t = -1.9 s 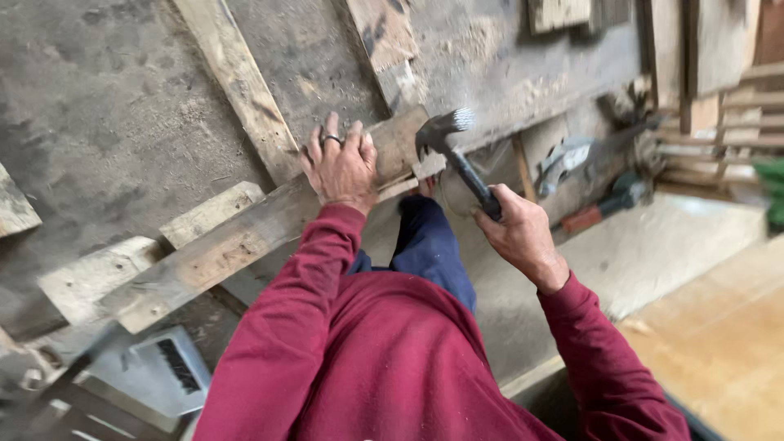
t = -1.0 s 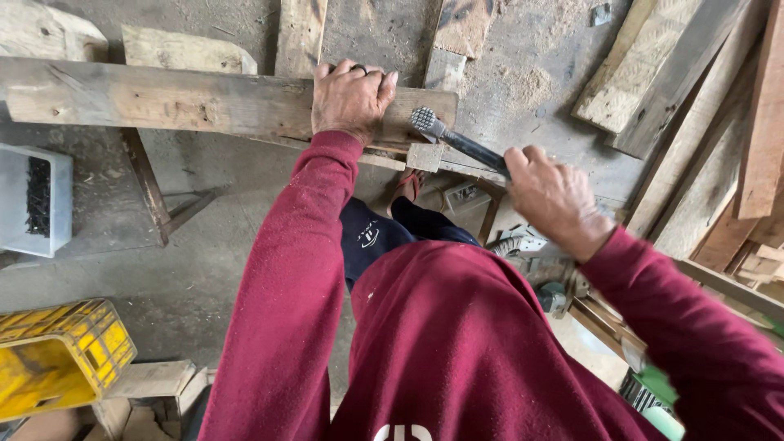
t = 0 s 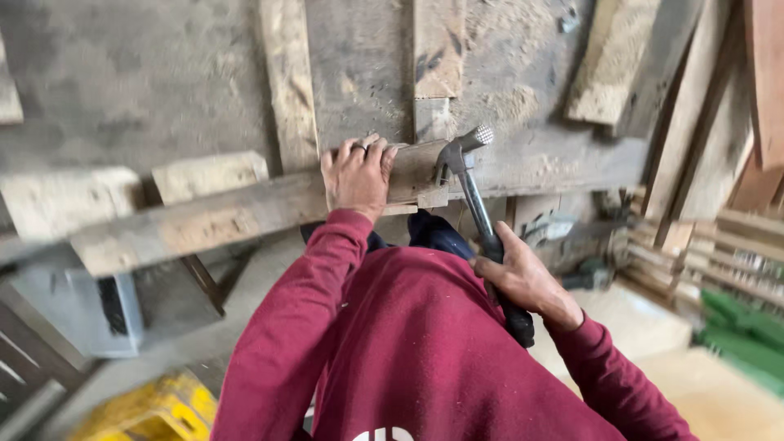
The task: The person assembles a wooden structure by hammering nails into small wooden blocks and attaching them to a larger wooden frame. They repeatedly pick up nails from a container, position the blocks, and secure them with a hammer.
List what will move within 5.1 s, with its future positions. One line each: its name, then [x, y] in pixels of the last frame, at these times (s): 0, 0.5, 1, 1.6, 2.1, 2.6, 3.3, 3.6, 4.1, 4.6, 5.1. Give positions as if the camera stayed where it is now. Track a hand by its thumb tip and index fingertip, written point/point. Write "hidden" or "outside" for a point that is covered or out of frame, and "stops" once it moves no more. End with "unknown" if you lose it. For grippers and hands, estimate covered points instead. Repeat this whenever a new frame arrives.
claw hammer with black grip: [485, 230] [467, 219] [442, 197] [428, 204] [397, 185] [421, 163] [557, 379] [488, 261] [490, 247] [477, 237] [463, 241]
long weathered wooden plank: [263, 211] [270, 170] [271, 166] [267, 163] [271, 164] [254, 173] [245, 191] [237, 199] [231, 195] [237, 196] [239, 199]
left hand: [394, 149]/[383, 143] [406, 149]/[398, 118] [403, 142]/[395, 122] [399, 142]/[393, 120] [397, 144]/[390, 124] [393, 160]/[399, 120] [395, 204]/[384, 129] [393, 204]/[381, 128] [393, 202]/[381, 128] [398, 202]/[383, 128] [400, 202]/[383, 127]
right hand: [473, 258]/[478, 238] [453, 245]/[451, 226] [417, 206]/[429, 202] [416, 215]/[417, 207] [361, 187]/[382, 183] [409, 144]/[402, 154] [498, 375]/[483, 336] [483, 269]/[474, 280] [489, 262]/[494, 268] [474, 259]/[503, 252] [466, 264]/[481, 270]

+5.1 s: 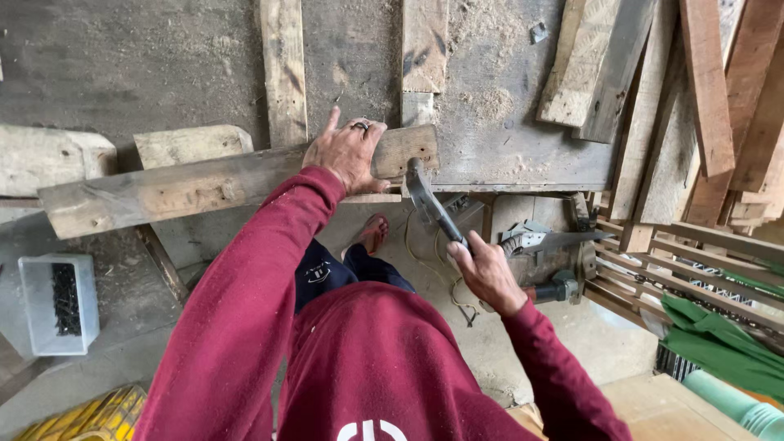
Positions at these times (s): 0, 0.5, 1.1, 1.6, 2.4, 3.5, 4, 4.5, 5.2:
claw hammer with black grip: [450, 228] [472, 212] [455, 215] [408, 223] [366, 241] [361, 254] [350, 242] [361, 243] [376, 187]
long weathered wooden plank: [243, 180] [234, 187] [233, 187] [252, 169] [324, 153] [353, 132] [353, 125] [343, 127] [314, 146]
left hand: [393, 191]/[380, 123] [392, 194]/[379, 121] [381, 190]/[366, 123] [303, 221]/[280, 188] [251, 205]/[222, 140] [251, 190]/[240, 115] [251, 186]/[237, 110] [251, 188]/[239, 112] [248, 199]/[221, 125]
right hand: [453, 248]/[465, 256] [471, 235]/[470, 242] [445, 240]/[436, 252] [404, 250]/[395, 258] [350, 262]/[349, 275] [350, 261]/[328, 265] [327, 252]/[307, 258] [332, 258]/[334, 264] [387, 186]/[384, 165]

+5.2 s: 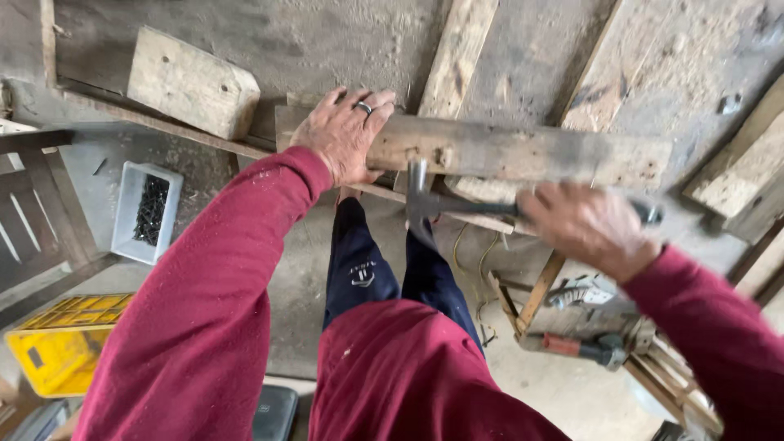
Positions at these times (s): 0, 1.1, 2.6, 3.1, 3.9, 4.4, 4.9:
claw hammer with black grip: [514, 211] [554, 278] [545, 272] [561, 282] [402, 154] [267, 103] [227, 173]
long weathered wooden plank: [472, 149] [472, 139] [438, 119] [381, 128] [358, 159] [336, 146] [330, 144]
left hand: [381, 176]/[389, 97] [389, 172]/[395, 97] [400, 154]/[414, 87] [330, 157]/[329, 118] [342, 103]/[331, 95] [327, 84]/[321, 80] [317, 75]/[299, 101]
right hand: [527, 215]/[533, 193] [517, 294]/[493, 280] [504, 299]/[515, 293] [551, 346]/[580, 283] [398, 139]/[408, 142] [243, 128]/[254, 117] [221, 258]/[297, 222]

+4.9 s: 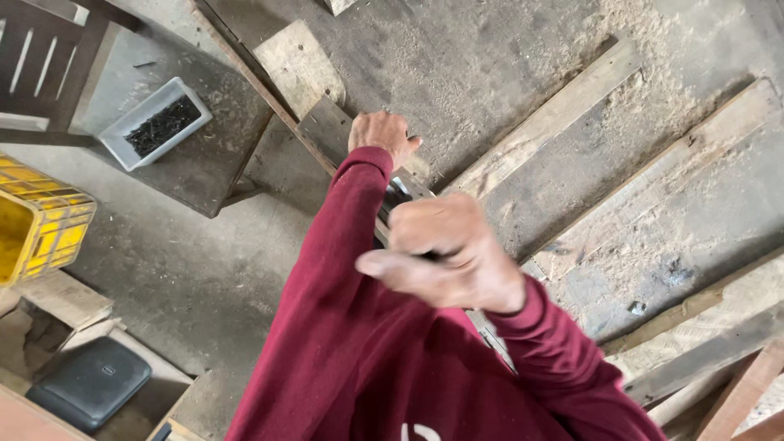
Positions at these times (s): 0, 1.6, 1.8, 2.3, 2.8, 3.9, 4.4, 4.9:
claw hammer with black grip: [414, 214] [614, 328] [692, 431] [638, 379] [672, 389] outside [609, 337] [585, 299]
long weathered wooden plank: [398, 190] [549, 267] [549, 267] [537, 242] [515, 239] [518, 229] [512, 244] [509, 231]
left hand: [423, 139]/[396, 146] [725, 234]/[727, 239] [676, 276]/[681, 267] [550, 270]/[552, 251] [554, 262]/[561, 246] [529, 219]/[533, 204] [524, 219]/[525, 207] [509, 197]/[511, 186]
right hand: [374, 266]/[439, 272] [603, 412]/[599, 392] outside outside outside outside [559, 365]/[557, 358] [571, 328]/[588, 325]

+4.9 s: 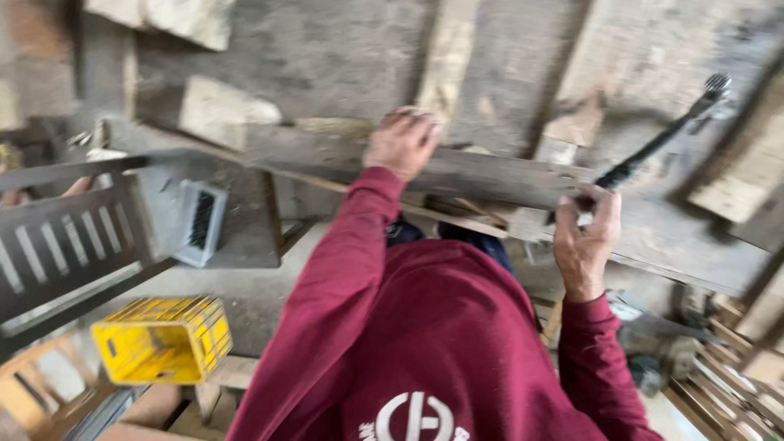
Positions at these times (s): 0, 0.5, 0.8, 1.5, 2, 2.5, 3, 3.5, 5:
long weathered wooden plank: [423, 165] [368, 165] [359, 150] [357, 145] [394, 149] [397, 159] [440, 126] [447, 105] [445, 187]
pale wooden block with stamped lettering: [489, 185] [489, 185] [489, 185] [489, 185] [489, 185] [486, 160] [486, 183] [489, 177] [496, 197]
left hand: [433, 129]/[428, 118] [302, 197]/[302, 130] [288, 175]/[281, 122] [290, 190]/[264, 134] [474, 198]/[493, 119] [453, 213]/[487, 149] [504, 166]/[544, 97] [519, 136]/[562, 52] [504, 237]/[551, 190]
right hand: [564, 201]/[579, 188] [413, 208]/[429, 143] [412, 192]/[426, 152] [395, 211]/[396, 191] [496, 227]/[543, 214] [526, 218]/[559, 156] [519, 227]/[562, 180] [510, 222]/[562, 190] [522, 236]/[564, 186]

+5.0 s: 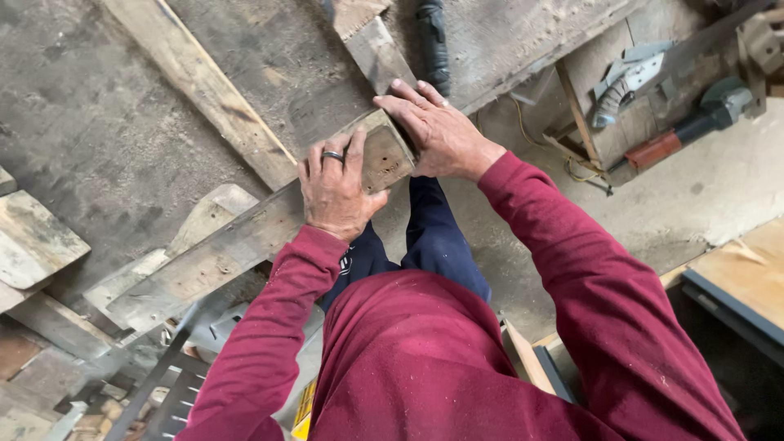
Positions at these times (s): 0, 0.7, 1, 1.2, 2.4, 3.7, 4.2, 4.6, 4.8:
long weathered wooden plank: [270, 227] [279, 224] [271, 231] [230, 267] [211, 286] [209, 263] [231, 250] [229, 231] [229, 231]
pale wooden block with stamped lettering: [371, 141] [373, 140] [376, 133] [346, 138] [354, 110] stops
left hand: [382, 193]/[358, 126] [392, 190]/[372, 119] [398, 192]/[366, 115] [356, 206]/[278, 154] [152, 333]/[62, 326] [166, 329]/[81, 311] [172, 347]/[71, 329] [217, 297]/[164, 282] [278, 265]/[237, 231]
right hand: [402, 170]/[379, 99] [400, 174]/[381, 102] [407, 176]/[382, 100] [394, 190]/[366, 113] [205, 334]/[159, 316] [177, 324]/[132, 314] [171, 330]/[136, 308] [250, 280]/[235, 268] [320, 241]/[320, 231]

